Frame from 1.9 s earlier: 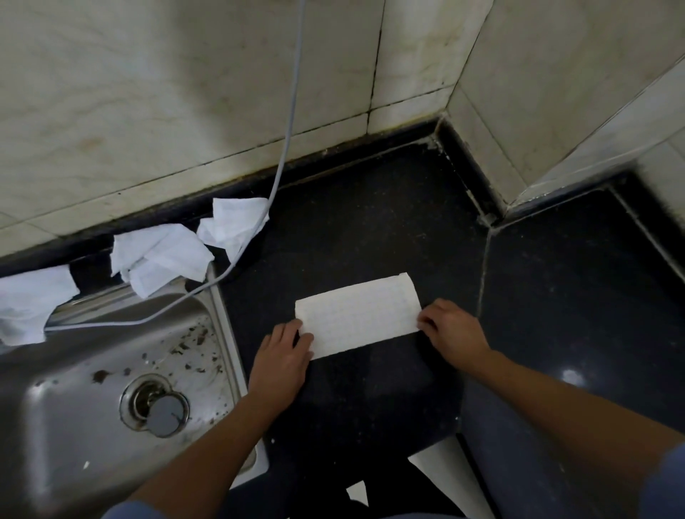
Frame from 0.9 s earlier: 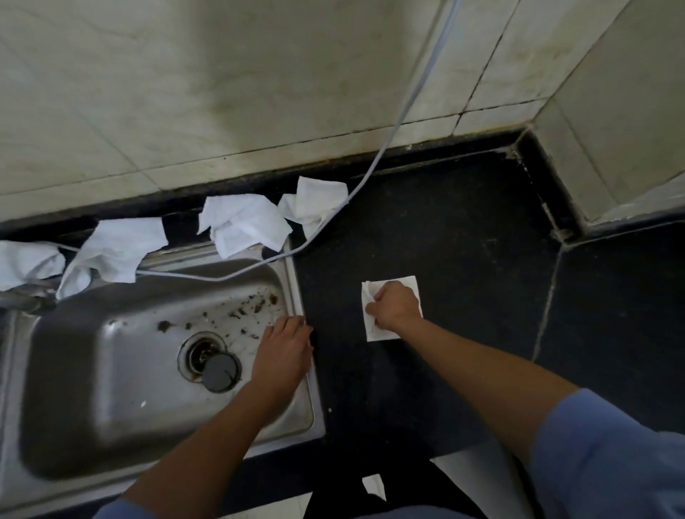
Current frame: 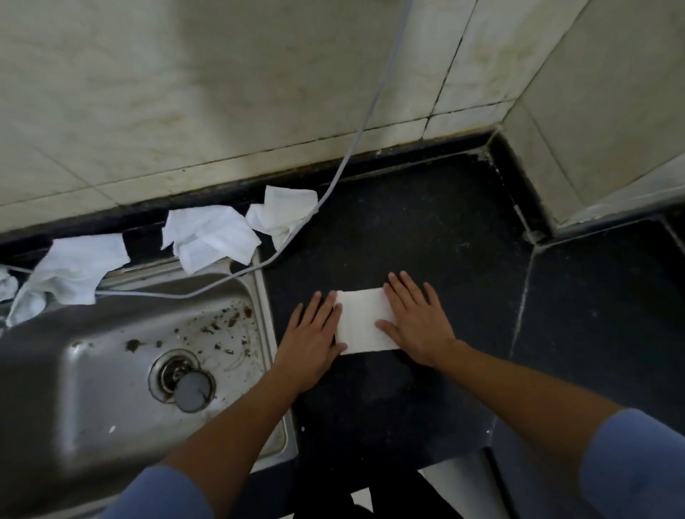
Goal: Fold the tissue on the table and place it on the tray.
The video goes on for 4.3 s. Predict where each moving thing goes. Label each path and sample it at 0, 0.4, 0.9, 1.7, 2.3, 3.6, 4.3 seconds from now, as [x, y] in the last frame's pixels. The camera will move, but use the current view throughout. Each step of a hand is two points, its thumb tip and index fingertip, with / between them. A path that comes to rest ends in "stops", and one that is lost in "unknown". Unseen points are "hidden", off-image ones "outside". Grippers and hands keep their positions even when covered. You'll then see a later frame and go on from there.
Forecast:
white tissue: [366, 320] [366, 327] [383, 396] outside hidden hidden hidden
left hand: [344, 342]/[338, 302] [287, 402]/[273, 385] [275, 372]/[278, 346] outside unknown
right hand: [378, 318]/[388, 282] [359, 311]/[360, 293] [367, 342]/[385, 339] outside unknown

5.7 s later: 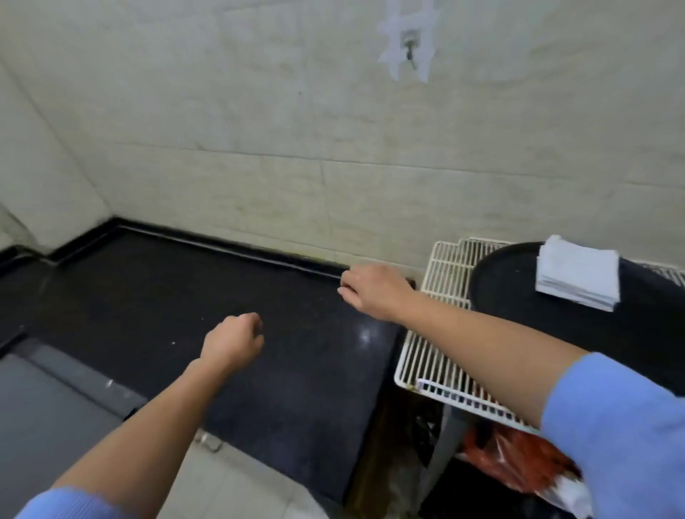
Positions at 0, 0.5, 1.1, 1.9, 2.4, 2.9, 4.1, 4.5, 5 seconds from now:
left hand: [258, 334]/[259, 330] outside outside outside outside outside outside outside outside
right hand: [339, 284]/[347, 284] [75, 334]/[99, 329] outside outside outside outside outside outside outside

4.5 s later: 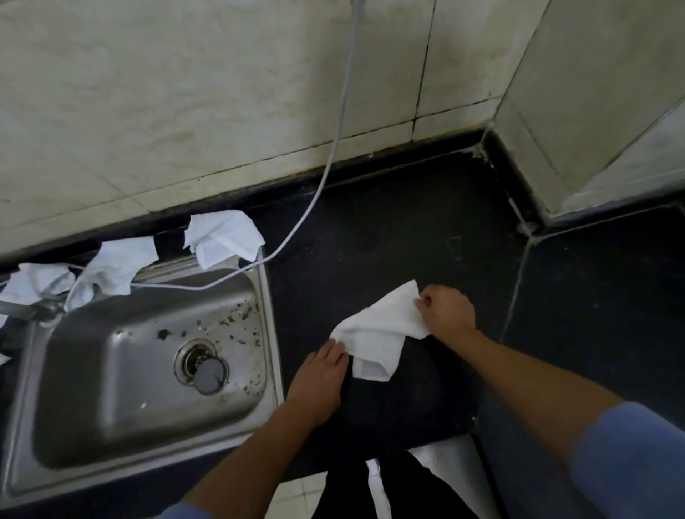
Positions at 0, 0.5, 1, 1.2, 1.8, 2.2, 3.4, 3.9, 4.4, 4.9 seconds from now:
white tissue: [381, 327] [397, 329] [426, 342] [420, 338] [380, 320] [386, 329] [382, 332] [384, 321] [372, 325] [372, 328]
left hand: [335, 376]/[347, 345] [362, 332]/[359, 334] [395, 320]/[385, 310] [377, 313]/[375, 317] [352, 316]/[351, 309] [365, 361]/[365, 346] [333, 346]/[332, 353] [330, 303]/[330, 300] [334, 365]/[330, 369] [325, 377]/[325, 346]
right hand: [418, 296]/[423, 300] [441, 309]/[438, 309] [514, 324]/[503, 317] [482, 313]/[493, 302] [411, 372]/[412, 349] [440, 383]/[440, 386] [438, 337]/[436, 335] [426, 288]/[435, 282] [431, 334]/[434, 340] [413, 309]/[426, 298]

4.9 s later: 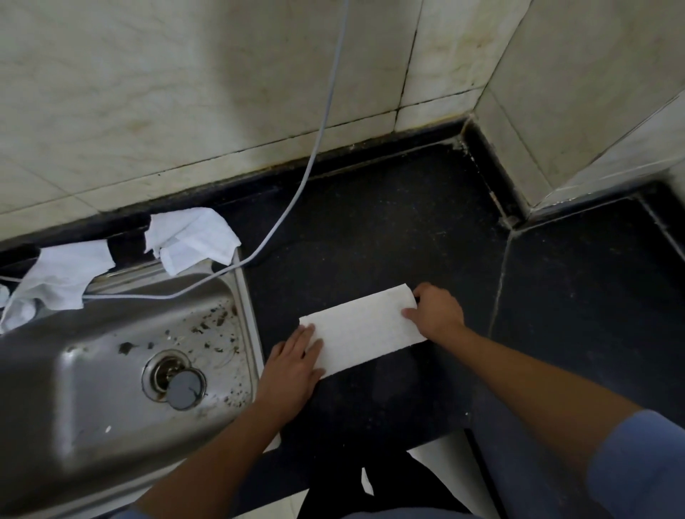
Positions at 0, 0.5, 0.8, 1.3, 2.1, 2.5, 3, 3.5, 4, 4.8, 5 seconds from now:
white tissue: [362, 330] [329, 341] [330, 338] [335, 339] [337, 343] [342, 354] outside outside hidden hidden hidden
left hand: [316, 384]/[314, 351] [249, 387]/[245, 372] [272, 378]/[270, 362] [308, 388]/[311, 353] [250, 425]/[249, 390] [246, 362]/[255, 343] [461, 504]/[478, 481] outside unknown
right hand: [404, 308]/[415, 295] [316, 339]/[322, 339] [314, 344]/[323, 335] [351, 332]/[350, 330] [325, 336]/[321, 318] [343, 354]/[355, 344] outside outside unknown

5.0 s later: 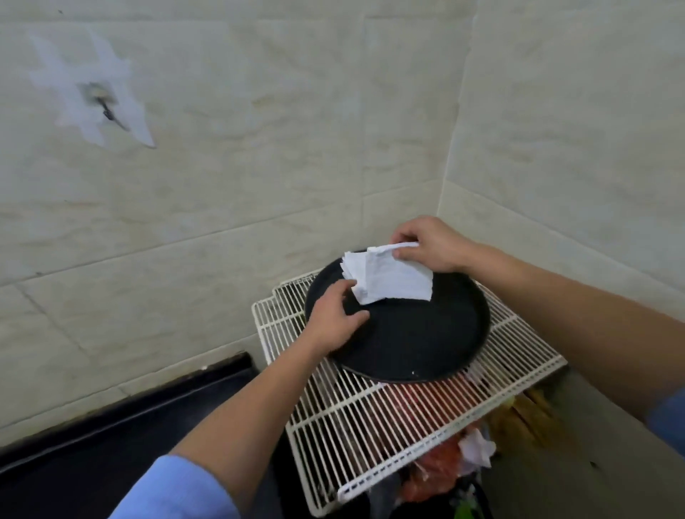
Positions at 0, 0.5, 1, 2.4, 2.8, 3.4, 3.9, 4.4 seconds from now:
white tissue: [398, 274] [383, 265] [369, 273] hidden hidden hidden hidden hidden
left hand: [368, 316]/[358, 286] [362, 285]/[355, 278] [336, 298]/[334, 297] unknown
right hand: [397, 254]/[394, 253] [373, 247]/[369, 244] [350, 271]/[349, 252] unknown

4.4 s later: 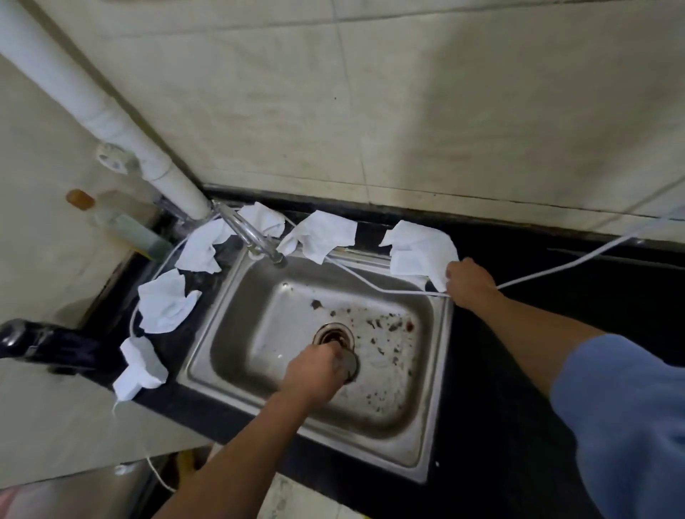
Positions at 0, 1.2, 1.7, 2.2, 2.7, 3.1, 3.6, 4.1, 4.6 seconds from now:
white tissue: [422, 254] [555, 426] [593, 431] [593, 462] [583, 424] [582, 423] [587, 428] [566, 453] [562, 465]
left hand: [347, 363]/[344, 356] [485, 398]/[489, 396] [496, 403]/[514, 383] [521, 392]/[524, 377] [533, 356]/[528, 346] [524, 422]/[499, 407] [542, 428]/[535, 429] outside/[537, 501] [488, 492]/[497, 498]
right hand: [450, 283]/[452, 278] [586, 500]/[592, 479] [657, 474]/[652, 493] [641, 453]/[651, 444] [648, 428]/[642, 409] [660, 447]/[657, 427] outside outside outside

